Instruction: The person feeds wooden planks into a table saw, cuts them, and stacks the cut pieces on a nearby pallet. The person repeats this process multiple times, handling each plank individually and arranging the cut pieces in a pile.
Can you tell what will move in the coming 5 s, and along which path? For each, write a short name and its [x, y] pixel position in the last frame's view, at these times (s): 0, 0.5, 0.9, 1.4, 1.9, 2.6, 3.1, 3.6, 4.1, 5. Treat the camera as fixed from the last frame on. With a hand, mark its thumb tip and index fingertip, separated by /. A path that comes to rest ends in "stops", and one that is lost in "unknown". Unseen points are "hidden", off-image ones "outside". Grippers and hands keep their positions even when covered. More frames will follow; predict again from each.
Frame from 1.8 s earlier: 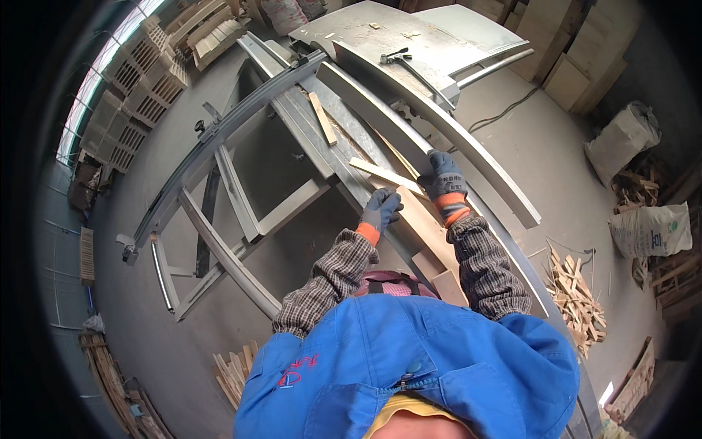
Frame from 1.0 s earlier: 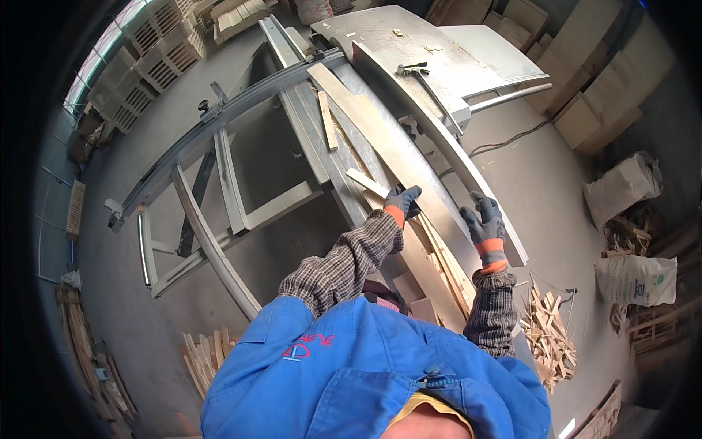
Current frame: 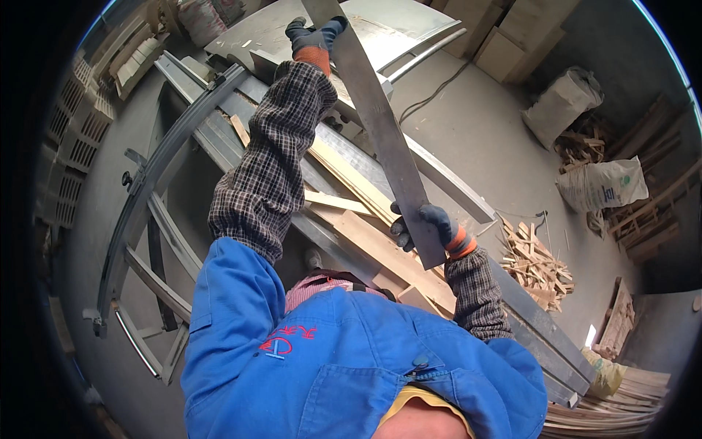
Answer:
long thin wooden plank: [365, 93] [342, 123] [349, 109] [302, 49] [457, 58] [401, 159] [377, 163] [371, 151] [361, 142] [342, 123]
left hand: [341, 25]/[318, 21] [326, 92]/[295, 98] [317, 74]/[293, 75] outside [436, 64]/[433, 52] [394, 158]/[395, 156] [350, 150]/[337, 138] [351, 140]/[332, 130] [338, 126]/[321, 116] [320, 115]/[305, 103]
right hand: [423, 208]/[395, 209] [464, 248]/[459, 245] [470, 226]/[466, 223] [482, 200]/[483, 191] [578, 229]/[569, 214] [553, 266]/[539, 255] [497, 264]/[497, 262] [496, 254]/[496, 253] [482, 233]/[484, 235] [449, 218]/[456, 214]

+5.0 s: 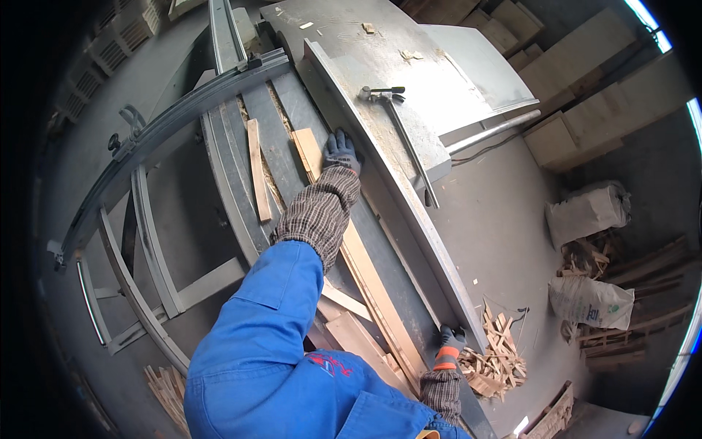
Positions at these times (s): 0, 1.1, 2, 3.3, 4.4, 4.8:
long thin wooden plank: [380, 189] [364, 161] [349, 127] [327, 122] stops
short wooden push stick: [258, 169] [258, 169] [258, 169] [258, 169] [334, 225] [387, 256]
left hand: [358, 161]/[346, 137] [353, 142]/[342, 124] [368, 166]/[358, 147] [191, 262]/[173, 253] [219, 271]/[213, 264] [220, 260]/[216, 256]
right hand: [444, 325]/[452, 321] [441, 310]/[447, 312] [424, 274]/[433, 281] [352, 220]/[362, 208] [348, 269]/[353, 251] [392, 294]/[394, 281]

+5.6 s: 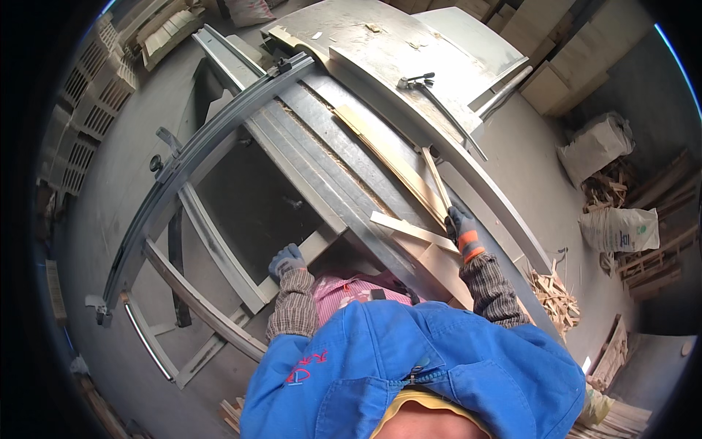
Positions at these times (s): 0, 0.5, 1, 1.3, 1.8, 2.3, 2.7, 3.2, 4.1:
long thin wooden plank: [358, 86] [347, 83] [345, 80] [335, 76] [330, 70] [321, 73] [321, 73] [324, 63] [359, 35]
short wooden push stick: [438, 181] [430, 170] [428, 167] [423, 161] [406, 141] [386, 184] [382, 189] stops
metal sliding saw table with outrigger frame: [288, 176] [287, 178] [290, 176] [288, 177] [289, 176] [286, 173] [278, 169] [279, 160] [281, 163]
left hand: [292, 246]/[289, 253] [292, 245]/[291, 252] [294, 242]/[292, 249] [294, 243]/[292, 249] [294, 241]/[292, 246] [301, 241]/[298, 243] [298, 237]/[297, 243] [305, 252]/[303, 257] [309, 256]/[306, 260]
right hand: [450, 209]/[447, 201] [444, 195]/[440, 187] [441, 188]/[438, 181] [436, 181]/[433, 174] [418, 160]/[416, 154] [406, 211]/[412, 194] [365, 167]/[367, 156] [330, 74]/[340, 64] [329, 15]/[342, 11]

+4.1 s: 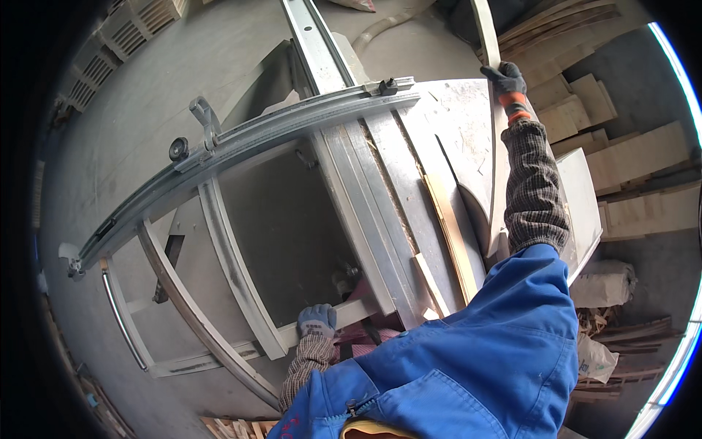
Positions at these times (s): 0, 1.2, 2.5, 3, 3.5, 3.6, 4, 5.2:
long thin wooden plank: [501, 121] [192, 426] outside outside outside outside outside hidden
long yellowish wooden plank: [458, 258] hidden hidden hidden hidden hidden hidden [459, 302]
metal sliding saw table with outrigger frame: [344, 219] [330, 358] [330, 358] [330, 358] [330, 358] [330, 358] [330, 358] [370, 302]
left hand: [332, 313]/[326, 313] [315, 418]/[305, 417] outside outside outside outside outside [296, 395]/[268, 396]
right hand: [481, 69]/[493, 70] outside outside outside [342, 396]/[340, 392] [374, 400]/[374, 395] [365, 418]/[368, 411] [477, 406]/[493, 395]

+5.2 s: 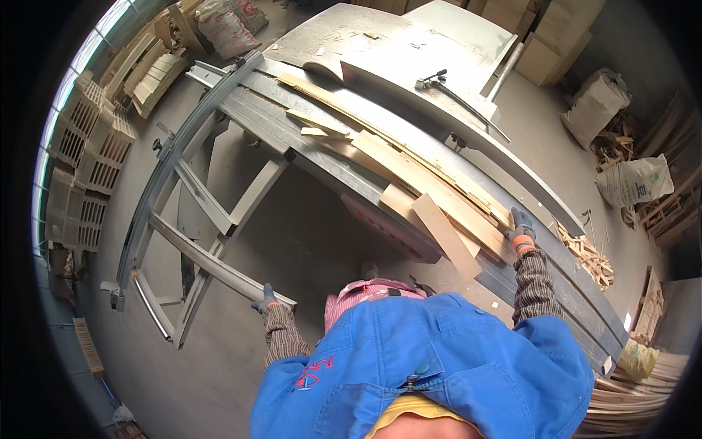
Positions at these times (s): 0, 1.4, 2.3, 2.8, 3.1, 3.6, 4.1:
long yellowish wooden plank: [415, 156] [430, 148] [401, 123] [401, 116] [415, 123] [418, 120] [401, 110]
left hand: [270, 285]/[254, 303] [271, 282]/[259, 302] [272, 226]/[264, 224] [379, 121]/[368, 129] [405, 132]/[391, 139] [406, 130]/[393, 126] [384, 112]/[368, 107]
right hand: [506, 233]/[514, 209] [518, 245]/[520, 233] [534, 229]/[536, 218] [527, 221]/[531, 208] [545, 230]/[556, 226] [549, 222]/[549, 223] [527, 208]/[529, 212]

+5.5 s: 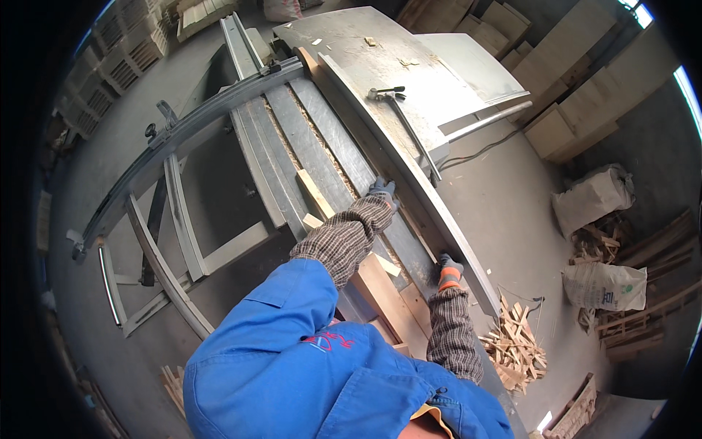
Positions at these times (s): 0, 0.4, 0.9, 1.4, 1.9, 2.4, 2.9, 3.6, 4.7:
long yellowish wooden plank: [384, 157] [377, 160] [370, 132] [334, 108] [325, 96] [330, 99] [330, 99] [325, 94] [309, 76]
short wooden push stick: [316, 194] [316, 194] [316, 194] [316, 194] [316, 194] [316, 194] [349, 182] [382, 186] [364, 166]
left hand: [395, 203]/[389, 183] [333, 229]/[325, 211] [200, 313]/[184, 314] [216, 330]/[193, 336] [219, 328]/[197, 335] [221, 329]/[199, 336] [219, 325]/[198, 332] [219, 327]/[198, 335] [219, 316]/[200, 325]
right hand: [441, 252]/[449, 258] [439, 248]/[440, 256] [434, 226]/[440, 234] [399, 187]/[408, 196] [382, 171]/[394, 167] [338, 200]/[355, 191] [370, 215]/[371, 220] [399, 209]/[395, 213] [383, 180]/[378, 189]

